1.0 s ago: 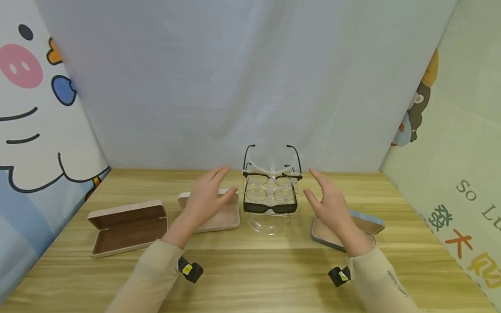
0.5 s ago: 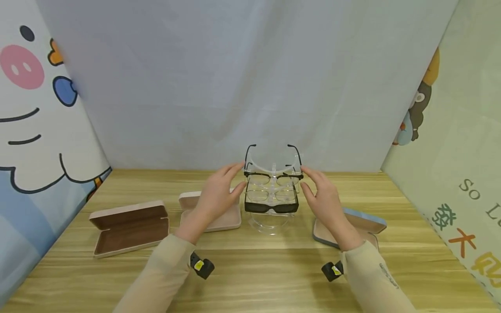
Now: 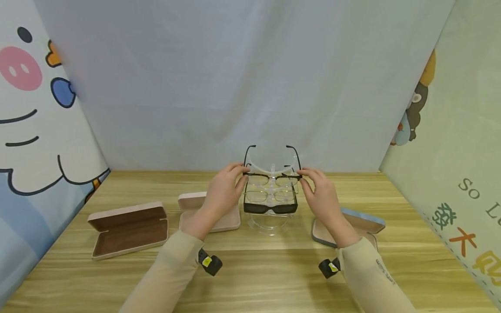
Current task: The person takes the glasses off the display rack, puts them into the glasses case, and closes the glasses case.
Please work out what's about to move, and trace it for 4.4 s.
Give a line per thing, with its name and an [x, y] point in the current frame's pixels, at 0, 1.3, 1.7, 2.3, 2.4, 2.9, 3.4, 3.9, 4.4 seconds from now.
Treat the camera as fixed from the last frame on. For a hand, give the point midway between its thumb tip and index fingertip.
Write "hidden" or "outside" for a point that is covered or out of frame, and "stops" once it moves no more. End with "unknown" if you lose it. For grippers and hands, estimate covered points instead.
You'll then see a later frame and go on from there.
black half-rim glasses: [272, 178] [279, 176] [284, 178] [288, 181] [289, 182] [293, 185] [300, 191] [311, 200] [320, 209]
left hand: [246, 172] [251, 170] [255, 173] [257, 173] [258, 174] [262, 178] [269, 184] [280, 191] [288, 200]
right hand: [293, 174] [301, 175] [306, 179] [311, 180] [312, 181] [314, 184] [321, 190] [332, 198] [341, 206]

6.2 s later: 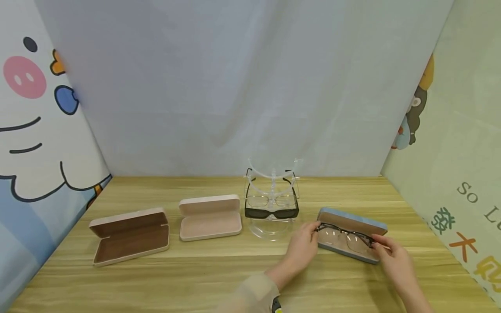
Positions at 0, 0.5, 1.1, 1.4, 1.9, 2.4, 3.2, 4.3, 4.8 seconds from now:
left hand: [312, 223] [317, 224] [322, 228] unknown
right hand: [363, 233] [366, 239] [364, 236] [363, 236] [372, 230] [367, 217] [367, 211] [365, 218] [366, 221]

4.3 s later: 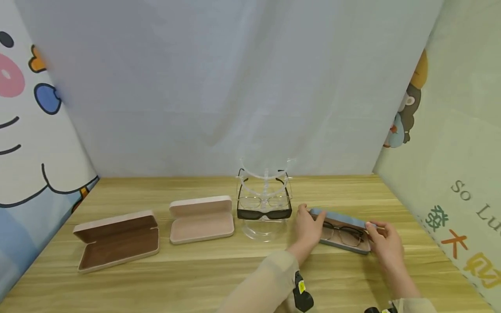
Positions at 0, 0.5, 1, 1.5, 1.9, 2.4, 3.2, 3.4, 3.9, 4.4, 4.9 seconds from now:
left hand: [310, 204] [311, 208] [310, 210] [310, 212] [309, 216] [305, 221] [295, 231] [286, 228] [263, 219] [236, 199] [237, 196]
right hand: [359, 218] [361, 220] [361, 222] [361, 224] [357, 232] [357, 232] [334, 215] [325, 211] [307, 208] [296, 200] [287, 195]

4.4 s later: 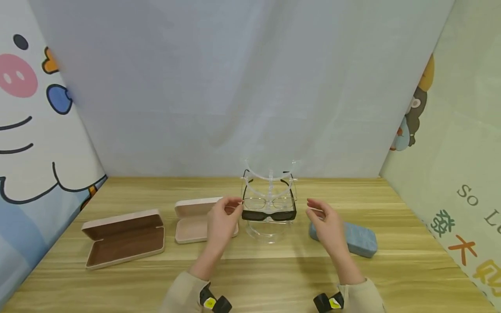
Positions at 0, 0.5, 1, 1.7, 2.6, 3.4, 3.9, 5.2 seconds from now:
thin metal-frame glasses: [269, 201] [269, 201] [269, 201] [269, 202] [271, 202] [269, 206] [270, 209] [270, 212]
left hand: [241, 200] [242, 197] [242, 197] [242, 196] [243, 196] [237, 200] [237, 204] [234, 208]
right hand: [300, 202] [291, 196] [288, 195] [289, 198] [290, 198] [291, 200] [295, 205] [293, 210]

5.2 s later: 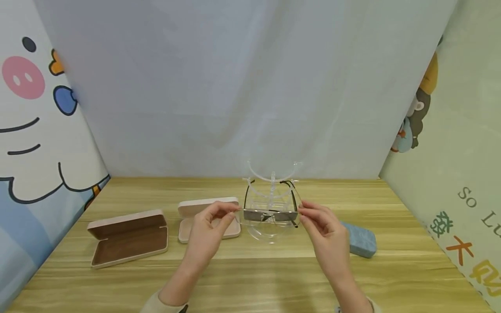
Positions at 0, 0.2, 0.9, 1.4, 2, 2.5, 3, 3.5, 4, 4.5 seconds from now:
thin metal-frame glasses: [270, 212] [270, 212] [269, 212] [261, 214] [238, 218] [224, 223] [217, 225] [212, 224] stops
left hand: [235, 208] [235, 208] [235, 206] [228, 209] [208, 215] [198, 219] [190, 219] stops
right hand: [293, 210] [294, 210] [295, 211] [285, 208] [263, 211] [251, 215] [243, 218] [235, 220] [233, 219] [233, 223]

